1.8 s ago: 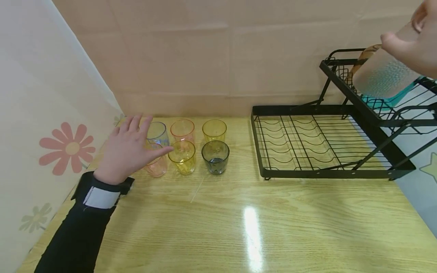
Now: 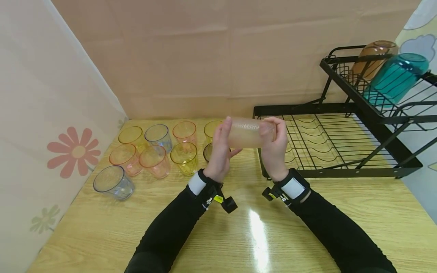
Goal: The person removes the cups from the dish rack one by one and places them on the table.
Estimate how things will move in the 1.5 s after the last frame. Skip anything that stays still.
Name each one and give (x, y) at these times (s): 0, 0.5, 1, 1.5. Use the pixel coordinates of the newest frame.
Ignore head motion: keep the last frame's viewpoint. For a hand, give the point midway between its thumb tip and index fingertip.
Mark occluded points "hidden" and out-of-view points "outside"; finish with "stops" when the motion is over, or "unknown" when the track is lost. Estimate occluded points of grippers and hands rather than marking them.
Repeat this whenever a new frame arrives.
frosted textured pale cup: (249, 134) (239, 143) (207, 167) (167, 188)
left hand: (233, 119) (228, 128) (198, 148) (172, 176)
right hand: (267, 121) (253, 137) (250, 152) (283, 124)

